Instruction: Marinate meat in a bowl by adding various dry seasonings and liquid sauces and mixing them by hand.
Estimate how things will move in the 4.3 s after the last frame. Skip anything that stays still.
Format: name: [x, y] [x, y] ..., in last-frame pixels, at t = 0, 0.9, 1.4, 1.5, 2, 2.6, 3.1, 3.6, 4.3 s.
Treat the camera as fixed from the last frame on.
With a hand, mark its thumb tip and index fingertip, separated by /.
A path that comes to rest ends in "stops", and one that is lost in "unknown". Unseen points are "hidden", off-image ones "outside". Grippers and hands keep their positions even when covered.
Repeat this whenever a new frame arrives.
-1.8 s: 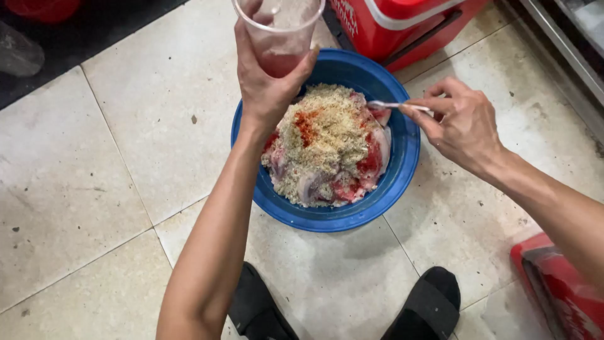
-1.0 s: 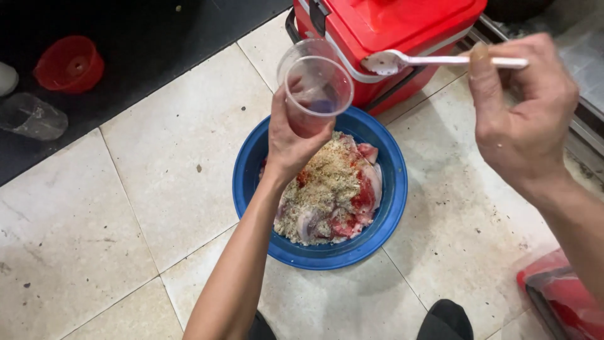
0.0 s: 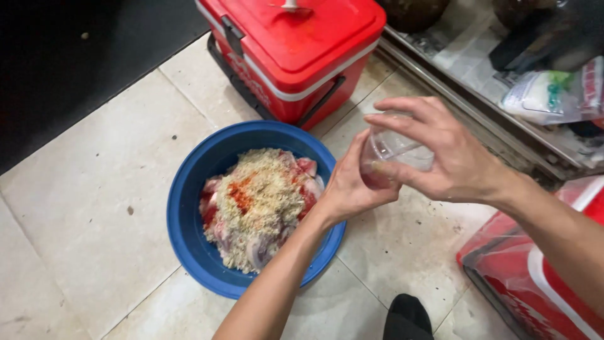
clear plastic cup of red seasoning: [392, 159] [423, 136] outside outside outside outside outside outside hidden
clear plastic lid: [401, 142] [430, 126] outside outside outside outside outside outside hidden
clear plastic cup of ground pepper: hidden outside outside outside outside hidden hidden outside [400, 143]
clear plastic lid: hidden outside outside outside outside hidden hidden hidden [409, 132]
left hand: [397, 192]/[376, 126] [433, 170]/[415, 115] [420, 158]/[414, 130] [411, 158]/[405, 135] [397, 165]/[395, 141] [380, 174]/[377, 153] [383, 169]/[378, 151] [429, 155]/[420, 122] [414, 174]/[374, 118]
right hand: [382, 173]/[373, 121] [421, 159]/[402, 101] outside outside outside outside outside outside [385, 169]/[374, 107]

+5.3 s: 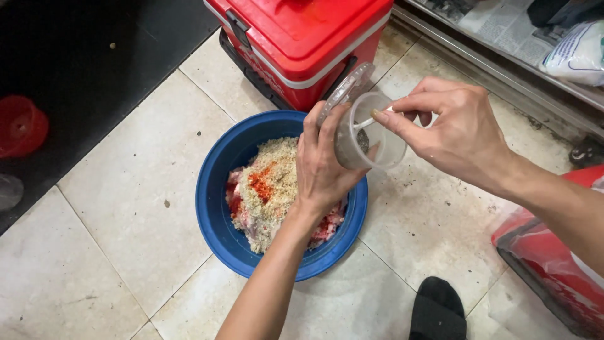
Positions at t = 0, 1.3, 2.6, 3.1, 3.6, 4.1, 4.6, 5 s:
clear plastic cup of ground pepper: [368, 135] [204, 123] [291, 143] [281, 139] [220, 124] [226, 130] [190, 124] [273, 122]
white plastic spoon: [370, 121] [315, 177] [292, 143] [295, 129] [311, 159] [301, 210] [263, 149] [266, 118]
clear plastic lid: [345, 93] [152, 99] [257, 102] [234, 97] [162, 104] [141, 112] [119, 121] [207, 86]
left hand: [375, 149]/[341, 102] [242, 142]/[170, 111] [300, 174]/[263, 118] [290, 170]/[249, 117] [246, 147]/[186, 111] [250, 148]/[189, 114] [228, 139]/[161, 112] [290, 156]/[240, 104]
right hand: [383, 123]/[391, 117] [336, 150]/[338, 150] [307, 130]/[314, 131] [321, 114]/[324, 117] [332, 147]/[336, 145] [317, 195]/[321, 190] [274, 151]/[277, 145] [289, 105]/[297, 92]

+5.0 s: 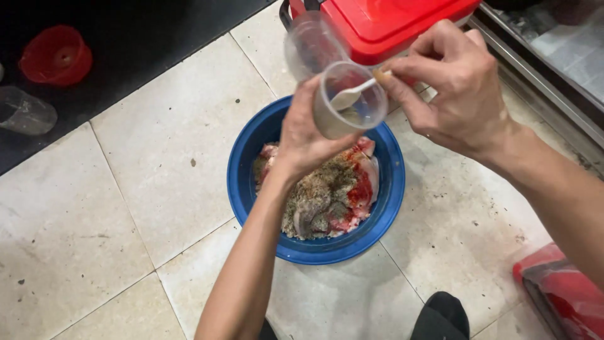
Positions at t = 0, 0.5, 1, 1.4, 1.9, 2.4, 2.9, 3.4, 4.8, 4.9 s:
clear plastic cup of ground pepper: [348, 101] [482, 188] [465, 163] [470, 165] [480, 171] [515, 155] outside outside hidden hidden
white plastic spoon: [357, 92] [495, 172] hidden hidden hidden hidden hidden hidden hidden hidden
clear plastic lid: [314, 45] [475, 124] [486, 146] [494, 151] [501, 162] [531, 147] hidden hidden hidden hidden
left hand: [359, 138]/[326, 75] [464, 221]/[481, 148] [476, 197]/[461, 134] [481, 198]/[469, 132] [486, 207]/[477, 138] [527, 191]/[516, 111] [510, 165]/[504, 121] [479, 183]/[477, 149] [479, 197]/[487, 170] [480, 195]/[489, 168]
right hand: [386, 83]/[395, 73] [507, 76]/[474, 95] [483, 170]/[475, 122] [483, 174]/[475, 126] [481, 182]/[469, 132] [507, 177]/[516, 108] outside outside outside outside

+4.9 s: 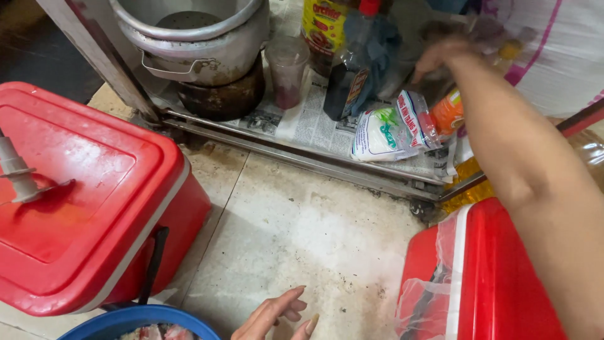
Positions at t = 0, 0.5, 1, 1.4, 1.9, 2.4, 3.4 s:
orange-labeled sauce bottle with yellow cap: [461, 102] [464, 105] outside outside outside outside outside
left hand: [311, 319]/[302, 284] [320, 318]/[313, 277] outside/[302, 310] outside outside outside outside
right hand: [418, 83]/[440, 33] [486, 66]/[499, 48] [391, 278]/[406, 235] outside [220, 213]/[237, 246] outside/[234, 284] [205, 269]/[147, 274]

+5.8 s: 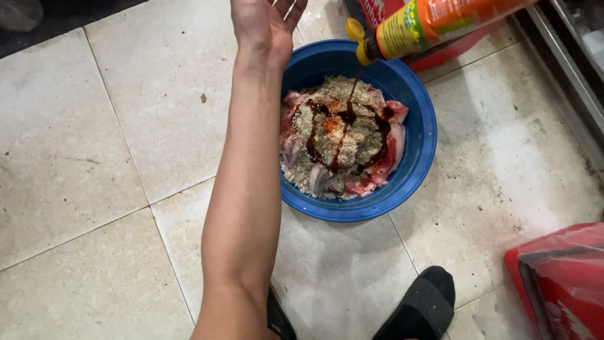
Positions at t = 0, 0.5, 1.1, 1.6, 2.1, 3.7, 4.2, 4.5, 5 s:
orange-labeled sauce bottle with yellow cap: hidden hidden [481, 92] [459, 93] [482, 71] [482, 78] [486, 92] [477, 104] [500, 102]

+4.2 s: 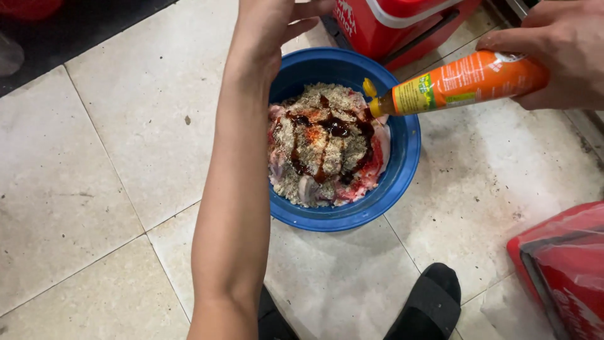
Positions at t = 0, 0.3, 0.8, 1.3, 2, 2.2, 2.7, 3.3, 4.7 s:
orange-labeled sauce bottle with yellow cap: [462, 83] [456, 96] [481, 90] [486, 78] [479, 92] [460, 98] [472, 84] [467, 81] outside
left hand: outside outside outside/[360, 3] outside/[370, 1] outside/[386, 9] outside/[392, 13] outside/[390, 14] outside [422, 36]/[422, 29]
right hand: [523, 93]/[483, 40] [525, 95]/[480, 60] [519, 121]/[497, 70] [524, 107]/[501, 56] [480, 137]/[470, 99] [458, 140]/[449, 110] [478, 124]/[467, 71] [469, 122]/[459, 68] outside

